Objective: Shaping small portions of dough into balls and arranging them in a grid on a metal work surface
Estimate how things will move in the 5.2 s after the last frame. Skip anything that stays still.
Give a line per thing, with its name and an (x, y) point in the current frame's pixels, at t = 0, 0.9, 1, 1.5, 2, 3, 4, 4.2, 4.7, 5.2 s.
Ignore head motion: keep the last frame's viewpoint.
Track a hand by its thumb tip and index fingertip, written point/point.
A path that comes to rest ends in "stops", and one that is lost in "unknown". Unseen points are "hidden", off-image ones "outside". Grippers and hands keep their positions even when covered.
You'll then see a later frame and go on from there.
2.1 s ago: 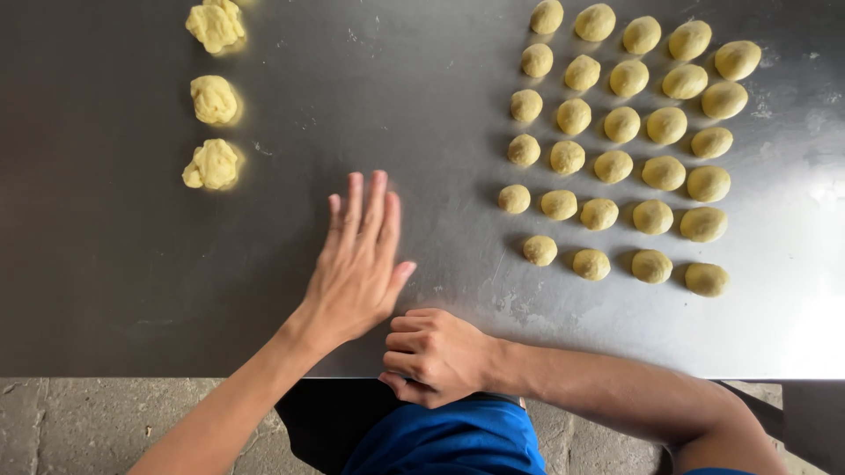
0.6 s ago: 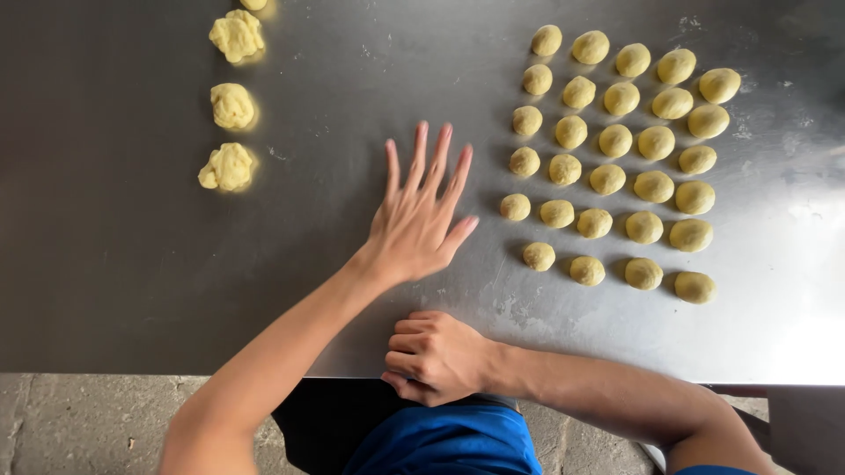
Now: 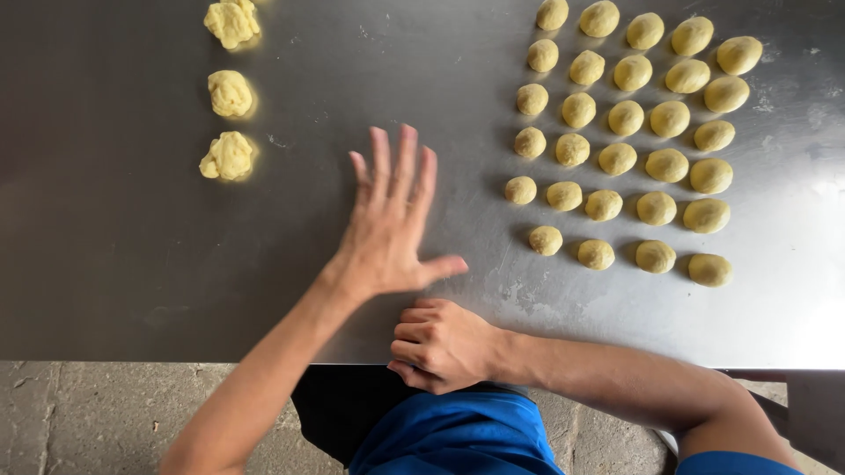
left hand: (471, 263)/(432, 147) (501, 249)/(472, 139) (505, 232)/(486, 109) (489, 298)/(453, 169) (467, 264)/(423, 113) (477, 114)/(442, 48) (442, 226)/(422, 156) (482, 191)/(466, 124) (462, 192)/(444, 125) (418, 183)/(410, 134)

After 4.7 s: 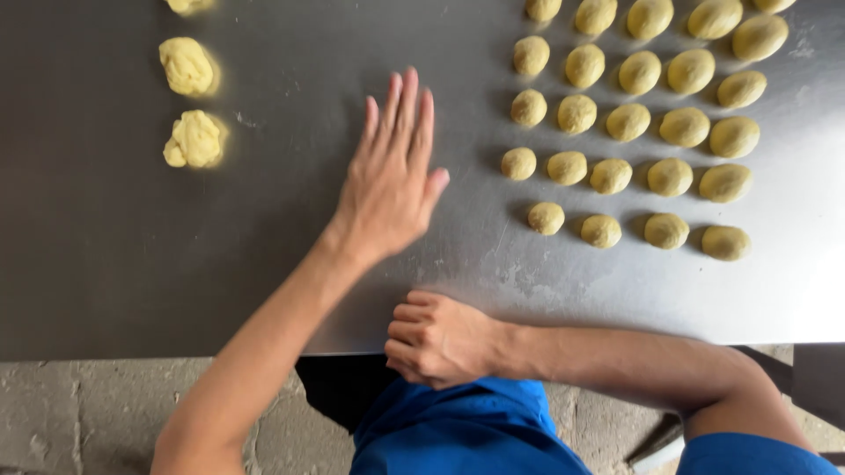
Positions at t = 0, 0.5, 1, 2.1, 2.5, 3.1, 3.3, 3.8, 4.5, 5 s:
left hand: (449, 171)/(425, 97) (401, 164)/(387, 109) (429, 90)/(420, 35) (450, 163)/(438, 112) (385, 225)/(370, 170) (382, 227)/(392, 184) (440, 217)/(453, 173) (383, 229)/(380, 170) (385, 207)/(385, 152) (408, 131)/(414, 84)

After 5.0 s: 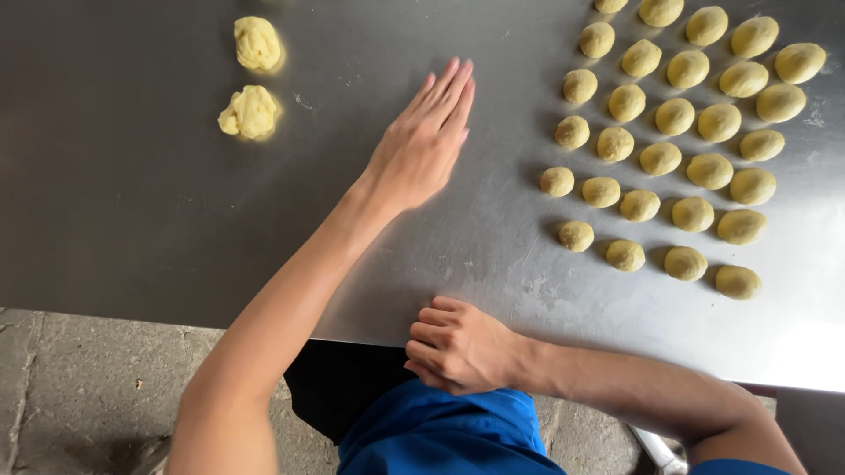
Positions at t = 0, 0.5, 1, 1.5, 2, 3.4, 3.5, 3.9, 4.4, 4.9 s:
left hand: (462, 132)/(478, 88) (502, 160)/(517, 117) (455, 235)/(469, 188) (414, 163)/(425, 116) (461, 109)/(463, 55) (480, 148)/(499, 98) (469, 141)/(488, 94) (444, 203)/(438, 143) (440, 189)/(444, 133) (463, 87)/(465, 34)
right hand: (402, 362)/(433, 359) (427, 285)/(454, 295) (422, 289)/(448, 296) (428, 288)/(453, 297) (426, 292)/(451, 299) (455, 296)/(455, 242) (454, 290)/(457, 240) (462, 282)/(459, 242) (459, 283)/(461, 246) (460, 280)/(465, 249)

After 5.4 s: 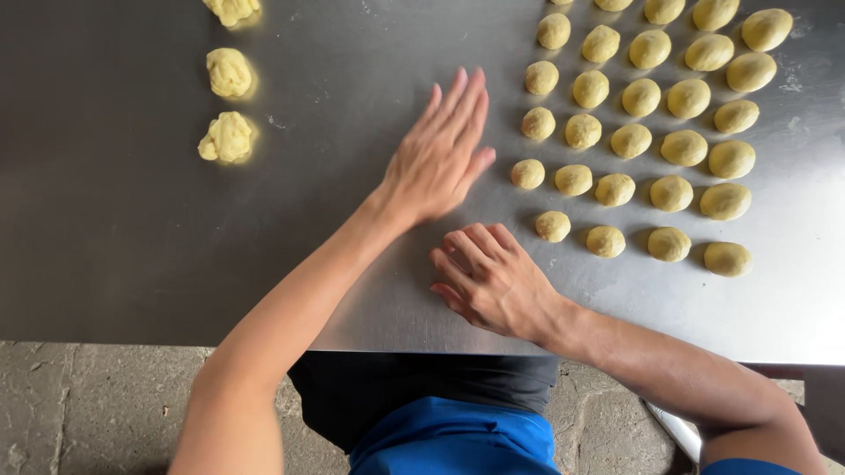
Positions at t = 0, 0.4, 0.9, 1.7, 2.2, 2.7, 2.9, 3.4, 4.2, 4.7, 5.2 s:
left hand: (489, 152)/(483, 93) (429, 185)/(421, 125) (448, 119)/(457, 73) (301, 99)/(339, 111) (295, 96)/(315, 98) (304, 92)/(316, 97) (302, 96)/(318, 103) (278, 89)/(292, 96) (337, 107)/(338, 127) stops
right hand: (434, 281)/(437, 256) (433, 286)/(435, 257) (436, 276)/(440, 251) (356, 141)/(358, 76) (344, 147)/(340, 86) (355, 177)/(337, 122) (387, 143)/(402, 89) (380, 128)/(378, 75) (384, 231)/(384, 176) (412, 201)/(412, 154) (409, 155)/(410, 106)

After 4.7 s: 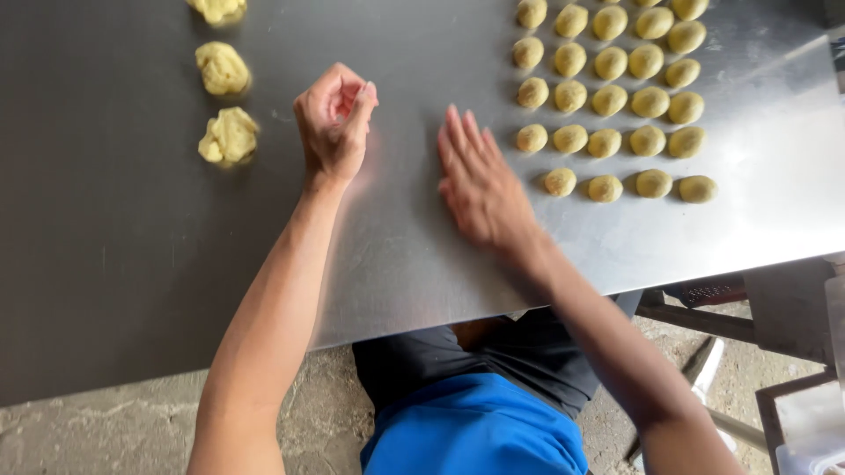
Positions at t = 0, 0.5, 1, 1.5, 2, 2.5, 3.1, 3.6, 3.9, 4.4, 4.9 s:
left hand: (370, 87)/(367, 111) (373, 89)/(370, 111) (391, 103)/(385, 124) (397, 106)/(390, 131) (384, 95)/(380, 127) (380, 93)/(375, 130) (366, 85)/(364, 123) (361, 86)/(362, 125) (358, 86)/(359, 129) (364, 87)/(366, 127) (374, 93)/(373, 129)
right hand: (442, 178)/(438, 133) (429, 137)/(427, 90) (406, 119)/(403, 72) (398, 154)/(389, 103) (392, 182)/(374, 145) (415, 207)/(411, 165) (410, 201)/(401, 158) (428, 188)/(424, 145) (368, 107)/(362, 56) (374, 140)/(363, 92) (395, 197)/(387, 155)

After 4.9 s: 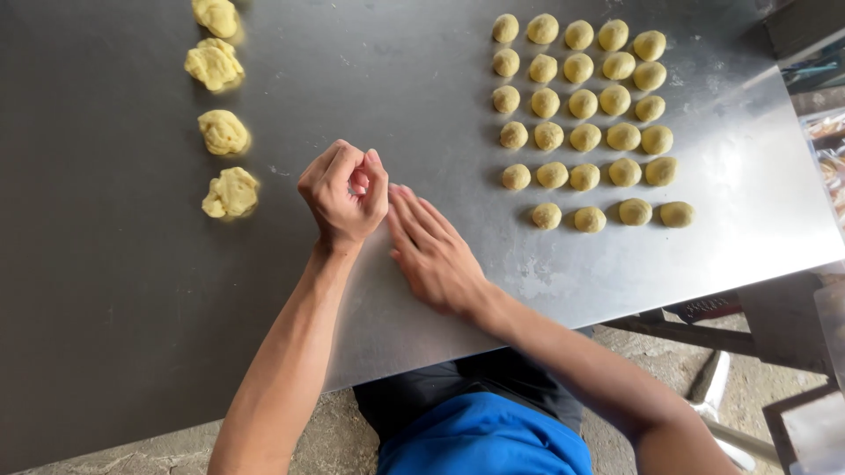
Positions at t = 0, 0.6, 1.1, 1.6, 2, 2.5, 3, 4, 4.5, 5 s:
left hand: (364, 151)/(366, 183) (356, 146)/(356, 180) (357, 144)/(355, 180) (349, 141)/(350, 174) (353, 139)/(354, 171) (350, 137)/(352, 170) (347, 136)/(349, 172) (340, 136)/(343, 171) (347, 139)/(338, 172) (349, 138)/(341, 169)
right hand: (390, 241)/(380, 202) (401, 240)/(395, 197) (428, 213)/(431, 167) (406, 161)/(410, 117) (364, 192)/(345, 159) (369, 212)/(353, 180) (390, 240)/(378, 203) (409, 188)/(405, 148) (458, 191)/(453, 181) (456, 230)/(443, 192)

